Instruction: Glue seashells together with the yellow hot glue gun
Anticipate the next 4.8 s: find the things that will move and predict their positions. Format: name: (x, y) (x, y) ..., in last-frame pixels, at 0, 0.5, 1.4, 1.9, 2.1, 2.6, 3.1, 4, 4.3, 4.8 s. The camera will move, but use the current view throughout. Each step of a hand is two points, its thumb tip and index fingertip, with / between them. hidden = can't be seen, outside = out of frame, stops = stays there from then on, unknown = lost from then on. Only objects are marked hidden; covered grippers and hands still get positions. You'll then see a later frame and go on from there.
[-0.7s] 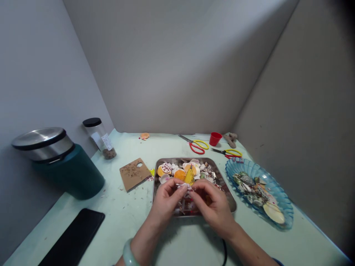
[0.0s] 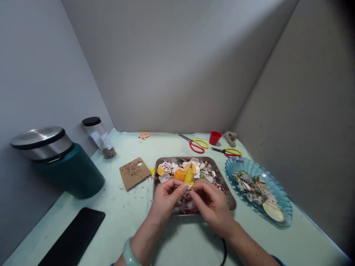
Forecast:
yellow hot glue gun: (189, 178) (189, 178) (189, 178) (189, 178) (189, 178) (189, 178) (189, 178) (193, 188) (190, 186) (219, 170)
purple and white patterned shell piece: (187, 188) (187, 188) (188, 188) (188, 189) (187, 189) (187, 186) (220, 167) (238, 171) stops
left hand: (187, 185)/(187, 190) (184, 182)/(184, 189) (188, 184)/(188, 189) (187, 184)/(187, 189) (185, 183)/(183, 188) (185, 182)/(184, 185) (180, 178)/(180, 174) (176, 176)/(178, 183) (167, 172)/(171, 183) (164, 169)/(167, 178)
right hand: (192, 191)/(194, 197) (193, 190)/(195, 195) (194, 190)/(195, 196) (193, 192)/(194, 196) (191, 193)/(192, 195) (194, 188)/(194, 193) (228, 170)/(228, 173) (200, 193)/(201, 188) (198, 200)/(194, 187) (210, 178)/(205, 171)

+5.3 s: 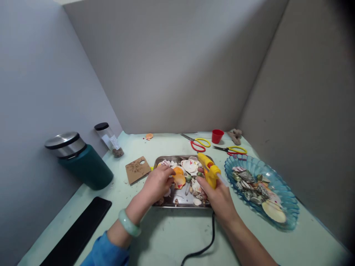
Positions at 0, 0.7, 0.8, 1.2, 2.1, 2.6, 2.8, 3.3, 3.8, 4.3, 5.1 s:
yellow hot glue gun: (210, 169) (211, 170) (211, 171) (211, 170) (212, 170) (211, 170) (211, 171) (208, 172) (208, 170) (197, 173) (194, 179)
pale orange shell piece with red decoration: (180, 181) (179, 180) (178, 180) (178, 180) (174, 181) (173, 182) (175, 184) (179, 189) (179, 189) (180, 190) (170, 176)
left hand: (171, 177)/(175, 176) (181, 185)/(180, 186) (182, 189)/(181, 191) (175, 178)/(178, 178) (170, 175)/(172, 177) (173, 178)/(173, 181) (171, 178)/(172, 181) (176, 179)/(178, 181) (181, 178)/(182, 180) (174, 187)/(175, 185) (171, 171)/(168, 169)
right hand: (199, 177)/(199, 170) (200, 177)/(201, 170) (200, 177)/(201, 170) (200, 177)/(200, 171) (200, 177)/(201, 171) (201, 177)/(201, 170) (200, 177)/(200, 171) (198, 179)/(196, 173) (195, 178)/(196, 173) (191, 182)/(192, 183) (188, 188)/(186, 186)

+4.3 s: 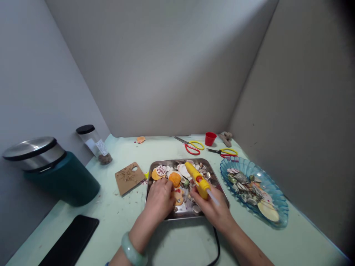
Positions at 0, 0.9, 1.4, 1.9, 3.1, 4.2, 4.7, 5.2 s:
yellow hot glue gun: (199, 180) (197, 187) (196, 187) hidden (196, 187) (195, 190) stops
pale orange shell piece with red decoration: (178, 197) (169, 184) (167, 181) (169, 182) (169, 183) (166, 181) stops
left hand: (172, 194)/(173, 193) (171, 179)/(166, 176) (167, 177)/(163, 175) (169, 178)/(167, 176) (170, 180)/(168, 176) (165, 183)/(169, 182) (162, 183)/(165, 183) (165, 183)/(167, 183)
right hand: (192, 189)/(192, 190) (189, 197)/(186, 193) (190, 199)/(186, 196) unknown

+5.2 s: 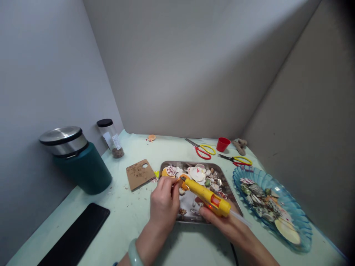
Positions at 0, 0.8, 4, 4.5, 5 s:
yellow hot glue gun: (208, 196) (210, 195) (217, 190) (213, 194) (211, 195)
left hand: (177, 184)/(180, 184) (185, 181)/(180, 182) (180, 179)/(176, 181) stops
right hand: (200, 209)/(195, 202) (201, 205)/(196, 201) (206, 199)/(202, 193) (204, 205)/(199, 198) (203, 207)/(197, 199)

